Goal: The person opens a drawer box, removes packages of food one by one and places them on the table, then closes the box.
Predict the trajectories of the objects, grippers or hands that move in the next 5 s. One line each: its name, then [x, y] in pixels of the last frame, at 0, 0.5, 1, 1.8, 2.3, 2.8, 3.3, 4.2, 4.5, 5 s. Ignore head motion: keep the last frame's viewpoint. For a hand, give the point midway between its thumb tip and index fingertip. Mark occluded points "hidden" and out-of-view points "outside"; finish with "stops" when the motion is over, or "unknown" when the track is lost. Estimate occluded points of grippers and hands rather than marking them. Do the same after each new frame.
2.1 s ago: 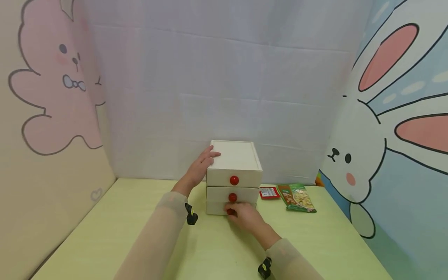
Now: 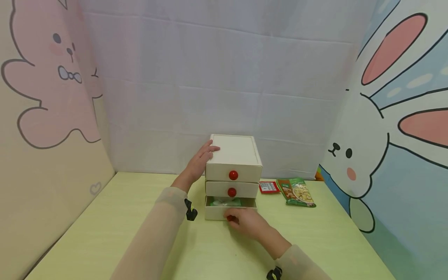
white drawer with red knob: [222, 212] [222, 216] [222, 218] [223, 218] [223, 222] [223, 225] [223, 230] [223, 235] stops
right hand: [226, 221] [227, 226] [227, 229] [227, 226] [227, 231] [228, 237] [227, 243] [226, 249] [225, 251] [225, 254]

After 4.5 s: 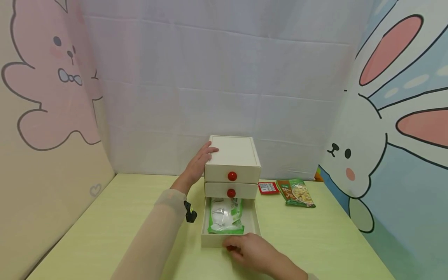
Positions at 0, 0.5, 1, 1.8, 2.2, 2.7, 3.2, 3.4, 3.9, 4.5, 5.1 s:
green and white food packet: [226, 216] [226, 216] [226, 216] [226, 216] [223, 217] [226, 212] [225, 211] [224, 211] [227, 219] [261, 213] [286, 200]
right hand: [225, 252] [225, 254] [225, 253] [234, 218] [232, 223] [233, 217] [233, 211] [233, 209] [238, 211] [270, 203] [294, 191]

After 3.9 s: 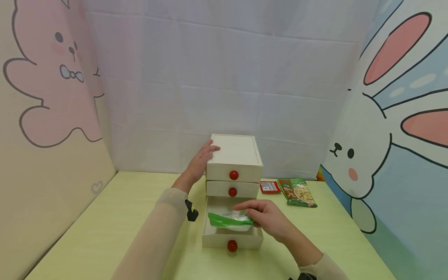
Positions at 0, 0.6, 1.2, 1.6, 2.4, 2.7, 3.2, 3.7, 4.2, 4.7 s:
green and white food packet: [230, 221] [265, 215] [289, 202] [287, 207] [278, 216] stops
right hand: [239, 211] [272, 202] [297, 191] [293, 195] [288, 219] [288, 218] [287, 218] [267, 217] [242, 236] [231, 252]

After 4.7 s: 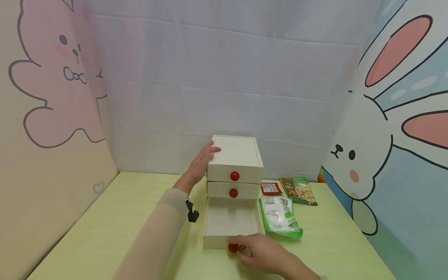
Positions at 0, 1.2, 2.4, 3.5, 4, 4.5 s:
white drawer with red knob: [232, 229] [232, 224] [230, 213] [225, 210] [223, 207] [223, 205]
right hand: [232, 253] [228, 245] [228, 229] [229, 218] [229, 212] [229, 209]

